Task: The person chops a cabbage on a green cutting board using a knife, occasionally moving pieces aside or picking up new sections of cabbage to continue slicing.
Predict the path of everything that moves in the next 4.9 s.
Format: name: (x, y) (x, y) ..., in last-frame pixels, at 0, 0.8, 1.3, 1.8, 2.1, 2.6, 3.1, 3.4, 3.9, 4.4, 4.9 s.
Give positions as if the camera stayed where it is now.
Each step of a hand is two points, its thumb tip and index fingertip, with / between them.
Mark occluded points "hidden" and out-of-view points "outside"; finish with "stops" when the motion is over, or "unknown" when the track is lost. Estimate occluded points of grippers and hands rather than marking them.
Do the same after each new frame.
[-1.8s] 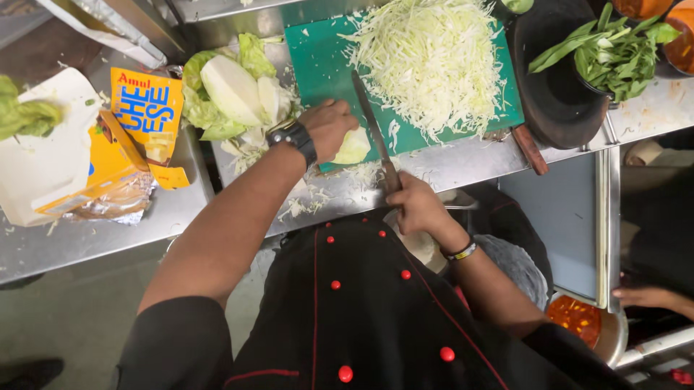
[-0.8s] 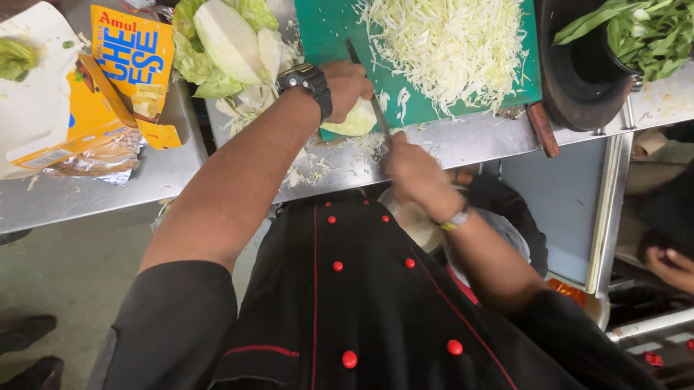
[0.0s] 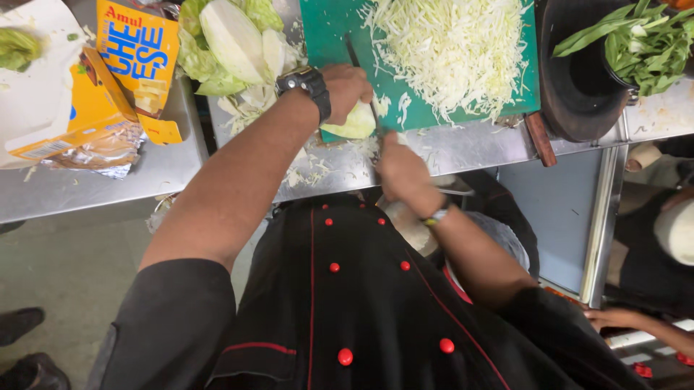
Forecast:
long knife with dark handle: (370, 97) (371, 105) (373, 117) (373, 114) (371, 115) (372, 112) (366, 104) (361, 102) (381, 119) (364, 103) (365, 105)
left hand: (340, 109)/(363, 100) (341, 114)/(362, 102) (339, 115)/(361, 101) (340, 117)/(359, 100) (339, 117)/(358, 99) (340, 121)/(359, 101) (341, 121)/(357, 101) (342, 118)/(357, 98) (341, 116)/(359, 97) (339, 128)/(361, 104) (340, 128)/(361, 104)
right hand: (392, 169)/(394, 147) (391, 167)/(395, 153) (396, 175)/(399, 155) (394, 174)/(398, 156) (392, 178)/(397, 160) (383, 175)/(392, 154) (383, 168)/(388, 154) (384, 167)/(389, 151) (396, 186)/(398, 154) (385, 176)/(386, 159) (385, 184)/(384, 164)

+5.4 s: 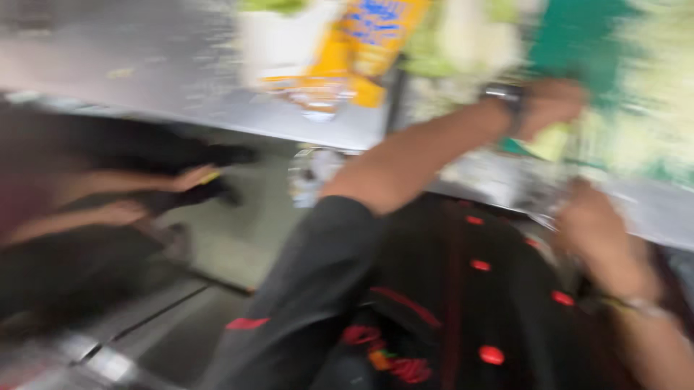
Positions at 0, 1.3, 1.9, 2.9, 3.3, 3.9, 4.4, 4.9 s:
long knife with dark handle: (571, 152) (618, 86) outside (668, 180) (669, 211) (571, 172) (509, 136) (506, 151)
small pale green cabbage wedge: (549, 141) (541, 144) (594, 139) (594, 139) (594, 139) (594, 139) (548, 150) (544, 147)
heap of shredded cabbage: (656, 92) (656, 92) outside outside outside (690, 104) stops
left hand: (554, 131)/(573, 125) (481, 136)/(507, 121) (639, 81)/(661, 59) (626, 112)/outside outside (494, 117)/(522, 98) (476, 144)/(504, 124) (477, 142)/(504, 124)
right hand: (551, 215)/(554, 199) (590, 180)/(612, 168) (598, 252)/(598, 242) (582, 259)/(587, 242) (577, 281)/(578, 265) (537, 248)/(534, 234) (501, 202)/(520, 174) (495, 224)/(503, 207)

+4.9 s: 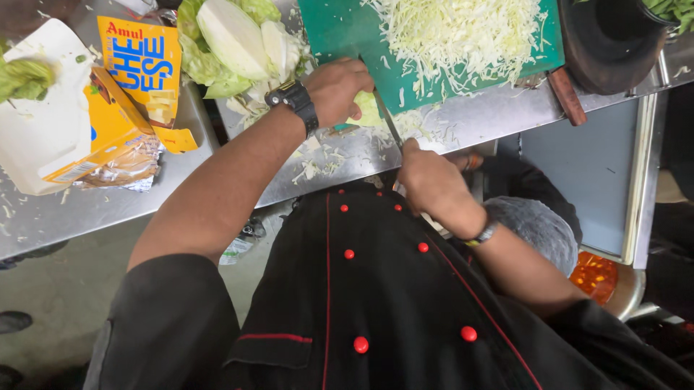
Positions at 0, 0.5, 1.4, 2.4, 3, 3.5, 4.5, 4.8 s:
long knife with dark handle: (385, 113) (377, 95) (374, 102) (373, 86) (366, 91) (370, 103) (364, 95) (362, 87)
small pale green cabbage wedge: (367, 108) (363, 112) (363, 112) (357, 111) (352, 110) (349, 111) (344, 112) (343, 109)
left hand: (356, 115)/(369, 91) (356, 115)/(365, 90) (356, 114)/(363, 89) (355, 114)/(362, 89) (347, 115)/(359, 88) (348, 117)/(358, 90) stops
right hand: (406, 181)/(406, 163) (397, 165)/(399, 141) (390, 157)/(398, 140) (395, 156)/(403, 133) (386, 152)/(390, 126) (401, 176)/(396, 159) (383, 159)/(388, 139) (383, 153)/(386, 133)

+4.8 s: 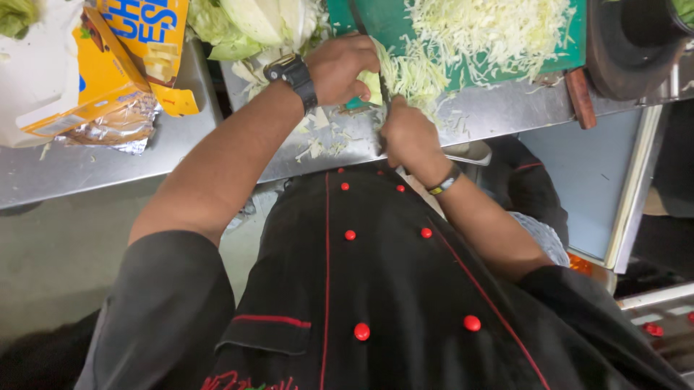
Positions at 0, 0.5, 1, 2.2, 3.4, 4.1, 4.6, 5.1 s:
long knife with dark handle: (378, 67) (385, 66) (385, 81) (376, 61) (379, 69) (376, 70) (374, 64) (372, 92)
left hand: (365, 100)/(373, 75) (367, 100)/(382, 76) (364, 101)/(377, 81) (370, 105)/(375, 85) (366, 100)/(377, 83) (367, 97)/(373, 87) stops
right hand: (391, 141)/(397, 121) (400, 138)/(406, 119) (408, 165)/(412, 134) (396, 143)/(396, 122) (402, 137)/(410, 119) (388, 136)/(398, 123) (392, 141)/(395, 120) (386, 134)/(392, 122)

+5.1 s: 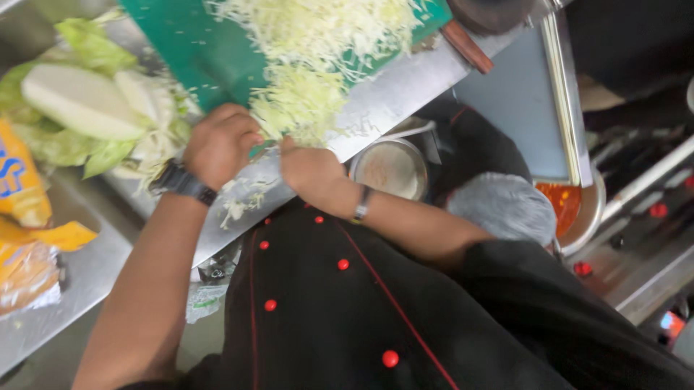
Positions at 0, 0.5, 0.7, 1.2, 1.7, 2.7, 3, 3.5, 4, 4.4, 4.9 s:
long knife with dark handle: (260, 130) (267, 129) (265, 122) (267, 126) (267, 120) (263, 120) (261, 115) (303, 83) (357, 23) (433, 15) (402, 39)
small pale green cabbage wedge: (254, 132) (262, 127) (264, 118) (266, 122) (274, 105) hidden hidden hidden hidden hidden hidden
heap of shredded cabbage: (320, 27) (320, 27) (320, 27) (320, 27) (320, 27) (320, 27) (320, 27) (320, 27) outside outside outside
left hand: (258, 135)/(255, 131) (261, 126)/(258, 126) (257, 125)/(259, 124) (258, 125)/(261, 127) (257, 123)/(263, 124) (260, 121)/(267, 127) (263, 126)/(268, 130) (319, 135)/(294, 87) (299, 12)/outside outside (292, 4)/outside
right hand: (296, 161)/(297, 146) (291, 162)/(294, 152) (290, 157)/(293, 147) (291, 158)/(295, 148) (290, 156)/(295, 145) (293, 160)/(297, 148) (296, 165)/(300, 149) (317, 133)/(328, 105) (359, 151)/(355, 134) (392, 146)/(387, 128) (386, 157)/(380, 145)

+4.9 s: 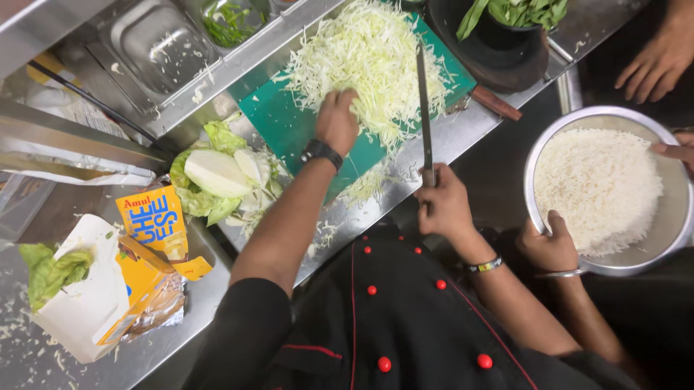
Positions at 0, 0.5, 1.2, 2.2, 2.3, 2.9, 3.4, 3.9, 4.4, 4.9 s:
long knife with dark handle: (425, 119) (405, 142) (384, 149) (420, 143) (427, 140) (422, 142) (411, 95) (416, 118) (420, 118) (322, 133)
heap of shredded cabbage: (367, 69) (359, 86) (359, 86) (334, 75) (343, 65) (357, 73) (351, 90) (351, 105) (359, 101) (359, 101)
left hand: (351, 110)/(357, 86) (372, 164)/(371, 149) (383, 221)/(360, 193) (377, 139)/(351, 94) (372, 121)/(351, 78) (336, 50)/(310, 27) (317, 120)/(270, 102) (338, 115)/(285, 103) (304, 181)/(274, 161) (281, 208)/(263, 187)
right hand: (424, 203)/(418, 194) (427, 219)/(418, 209) (415, 230)/(405, 221) (433, 223)/(424, 215) (438, 224)/(429, 215) (429, 226)/(421, 219) (398, 186)/(395, 181) (386, 188)/(385, 182) (393, 190)/(396, 177) (355, 203)/(347, 198)

